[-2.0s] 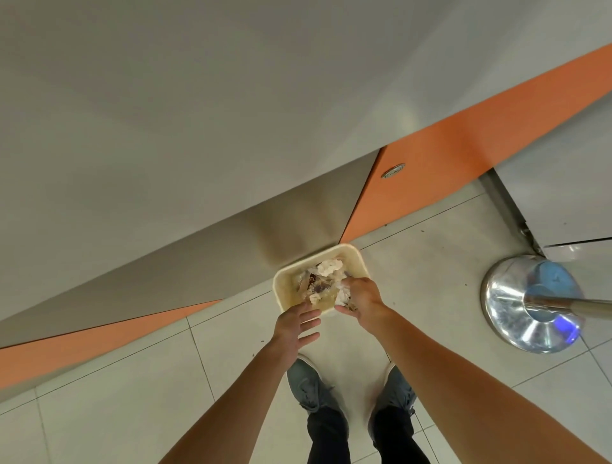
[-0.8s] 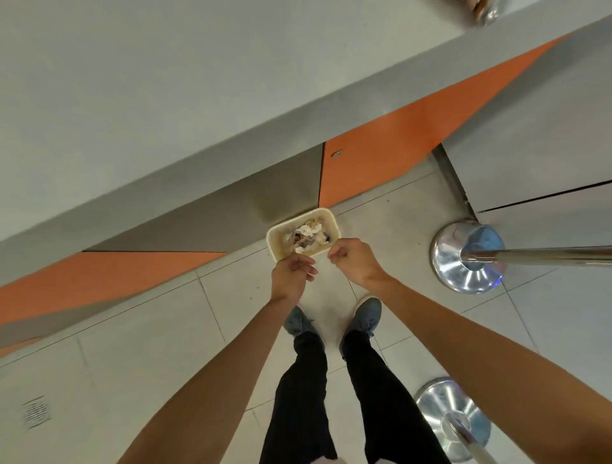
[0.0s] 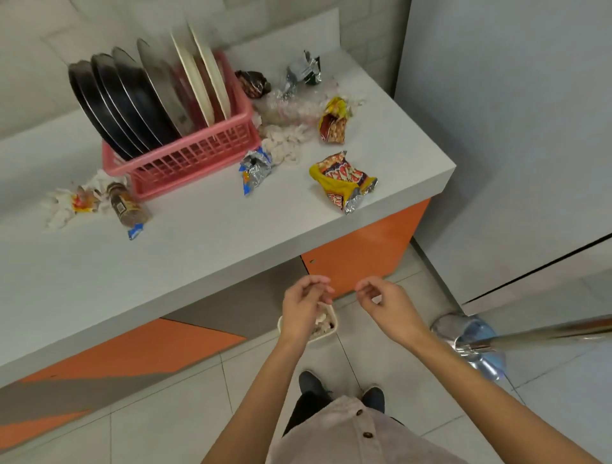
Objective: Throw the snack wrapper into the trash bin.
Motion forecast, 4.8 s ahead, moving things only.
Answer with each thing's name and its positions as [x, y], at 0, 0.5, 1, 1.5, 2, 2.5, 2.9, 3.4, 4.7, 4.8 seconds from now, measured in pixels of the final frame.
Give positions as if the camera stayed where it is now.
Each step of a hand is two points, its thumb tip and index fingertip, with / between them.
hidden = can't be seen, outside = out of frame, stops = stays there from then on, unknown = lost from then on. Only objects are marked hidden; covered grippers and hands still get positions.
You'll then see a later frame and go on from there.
large yellow snack wrapper: [342, 181] [342, 181] [330, 179] [339, 172] [321, 186] [325, 228] [342, 253] [349, 302] [319, 314] [318, 313]
blue and silver snack wrapper: [255, 168] [255, 168] [260, 164] [256, 178] [250, 192] [270, 217] [283, 265] [294, 320] [308, 328] [311, 329]
left hand: [319, 288]/[330, 285] [285, 202]/[284, 183] [254, 187]/[254, 143] [262, 192]/[253, 181] [254, 195]/[264, 188] [267, 209]/[268, 218] [277, 248]/[282, 258] [298, 300]/[292, 293] [308, 331]/[310, 323] [309, 334]/[310, 329]
right hand: [361, 300]/[354, 295] [310, 198]/[335, 140] [333, 194]/[330, 168] [343, 175]/[338, 161] [312, 183]/[325, 195] [303, 202]/[327, 223] [333, 229]/[322, 242] [347, 285]/[343, 281] [325, 314]/[328, 307] [324, 314]/[326, 307]

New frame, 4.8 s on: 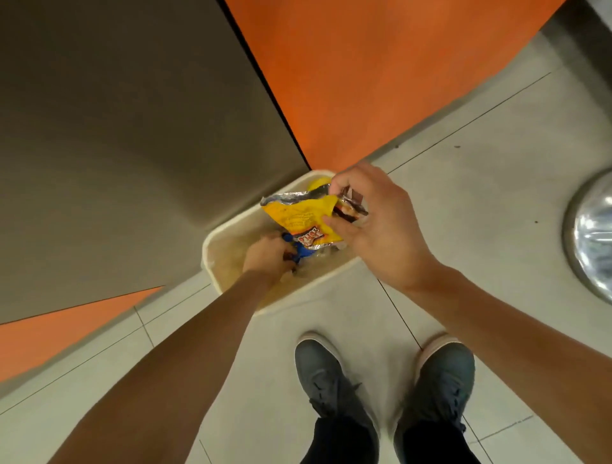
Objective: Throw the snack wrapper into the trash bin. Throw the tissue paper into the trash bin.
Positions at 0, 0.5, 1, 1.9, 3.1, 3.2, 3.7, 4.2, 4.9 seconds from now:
large yellow snack wrapper: [308, 218] [291, 245] [289, 237] stops
blue and silver snack wrapper: [298, 252] [271, 258] hidden hidden hidden hidden hidden hidden hidden
left hand: [295, 265]/[296, 251] [254, 261]/[266, 255] [267, 301]/[282, 281] unknown
right hand: [326, 220]/[332, 197] [319, 242]/[303, 221] [339, 266]/[336, 258] unknown

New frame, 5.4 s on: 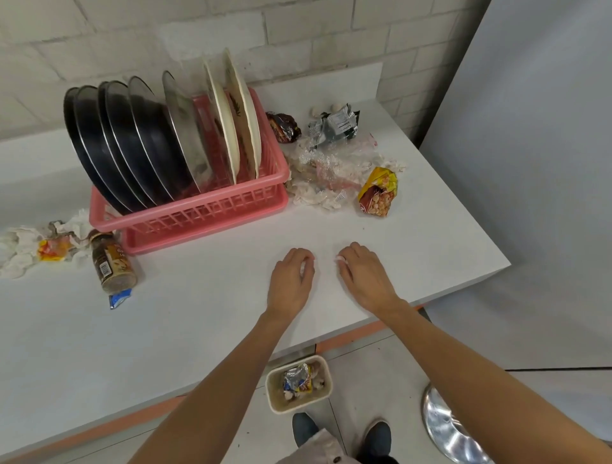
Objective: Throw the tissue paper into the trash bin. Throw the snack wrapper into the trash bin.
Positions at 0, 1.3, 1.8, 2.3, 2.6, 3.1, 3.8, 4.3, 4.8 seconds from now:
crumpled white tissue: [340, 259] [355, 441] [336, 433] [325, 419] [307, 397] [285, 394] hidden hidden hidden
small white tissue wad: [306, 266] [283, 429] [285, 397] [287, 400] hidden hidden hidden hidden hidden
left hand: [307, 260]/[313, 262] [291, 430]/[293, 424] [290, 408]/[277, 391] [284, 415]/[288, 411] [282, 403]/[288, 403] [265, 413]/[271, 408] [281, 411]/[289, 410] [339, 315]/[341, 290] [370, 282]/[358, 253]
right hand: [343, 260]/[342, 262] [341, 425]/[344, 426] [328, 420]/[327, 420] [317, 407]/[317, 407] [301, 385]/[308, 396] [307, 372]/[305, 383] [295, 406]/[289, 413] [378, 316]/[370, 317] [413, 231]/[411, 200]

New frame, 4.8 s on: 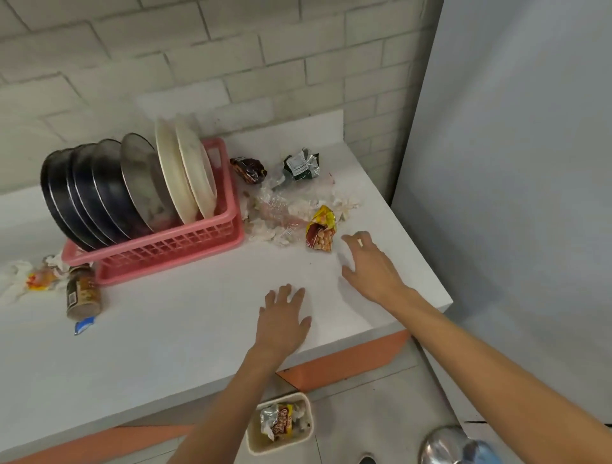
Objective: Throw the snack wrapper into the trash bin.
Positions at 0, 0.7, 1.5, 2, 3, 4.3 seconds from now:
small yellow and red snack wrapper: [321, 230] [318, 265] [297, 280] [296, 265] [296, 271] [278, 371]
crumpled off-white tissue: hidden [335, 214] [335, 214] [335, 214] [335, 238] [320, 368]
left hand: [308, 315]/[301, 286] [303, 298]/[288, 272] [294, 284]/[303, 265] [302, 275]/[303, 257] [292, 259]/[294, 269] [281, 358]/[285, 370]
right hand: [345, 265]/[345, 235] [332, 261]/[329, 249] [311, 275]/[300, 269] [324, 262]/[314, 253] [332, 251]/[333, 232] [321, 367]/[330, 356]

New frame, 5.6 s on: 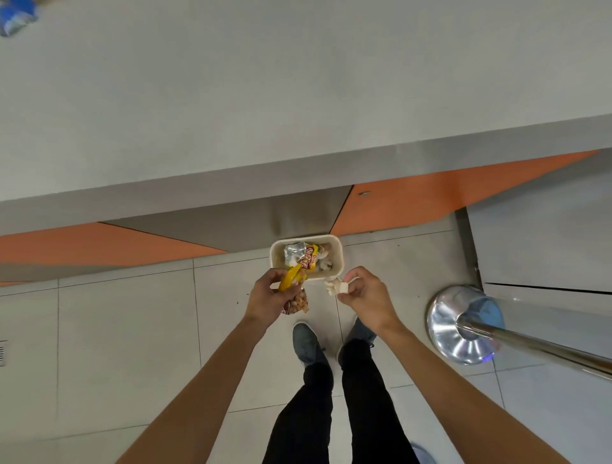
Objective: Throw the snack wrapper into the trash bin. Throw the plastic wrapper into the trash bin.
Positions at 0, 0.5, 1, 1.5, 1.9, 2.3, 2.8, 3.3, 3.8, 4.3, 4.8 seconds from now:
small yellow and red snack wrapper: [293, 289] [301, 283] [301, 281] [318, 267] [322, 257] stops
crumpled off-white tissue: [337, 287] [326, 272] [319, 252] hidden hidden hidden hidden hidden hidden hidden hidden
left hand: [300, 287]/[292, 277] [306, 278]/[301, 272] [297, 273]/[294, 267] [308, 264]/[304, 250] [285, 266]/[289, 263] [287, 281]/[292, 278] [308, 283]/[323, 278] [409, 111]/[438, 76] [426, 25]/[438, 6] [408, 9]/outside outside
right hand: [338, 299]/[344, 286] [329, 279]/[331, 270] [314, 275]/[312, 278] [312, 267]/[315, 265] [322, 252]/[340, 254] [325, 280]/[329, 279] [332, 278]/[323, 274] [474, 132]/[469, 111] outside outside outside

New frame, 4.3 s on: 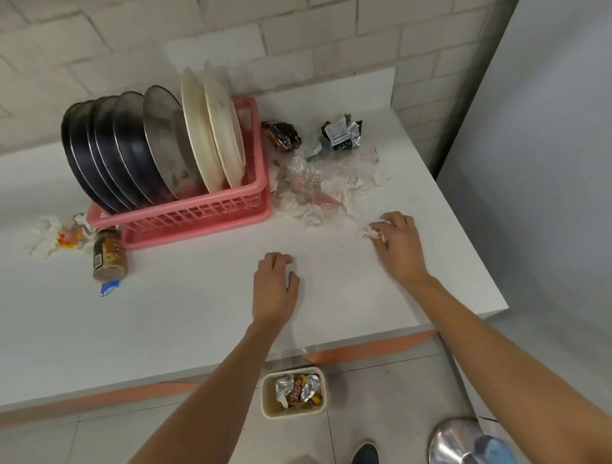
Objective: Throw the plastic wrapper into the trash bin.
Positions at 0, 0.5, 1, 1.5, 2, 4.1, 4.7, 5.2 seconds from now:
white tissue scrap: [374, 232] [378, 240] [378, 246] [388, 243] [390, 240] [183, 329] [181, 347] [181, 391]
clear plastic wrapper: [310, 183] [310, 183] [326, 185] [324, 165] [346, 207] [171, 333] [177, 337] [172, 373]
left hand: [290, 274]/[291, 261] [313, 236]/[312, 213] [316, 201]/[324, 187] [299, 167]/[326, 134] [323, 191]/[336, 192] unknown
right hand: [375, 238]/[371, 227] [385, 236]/[379, 246] [372, 239]/[383, 258] [379, 232]/[382, 252] [384, 237]/[381, 253] [143, 329]/[162, 328] [161, 338]/[164, 333] [149, 382]/[153, 354]

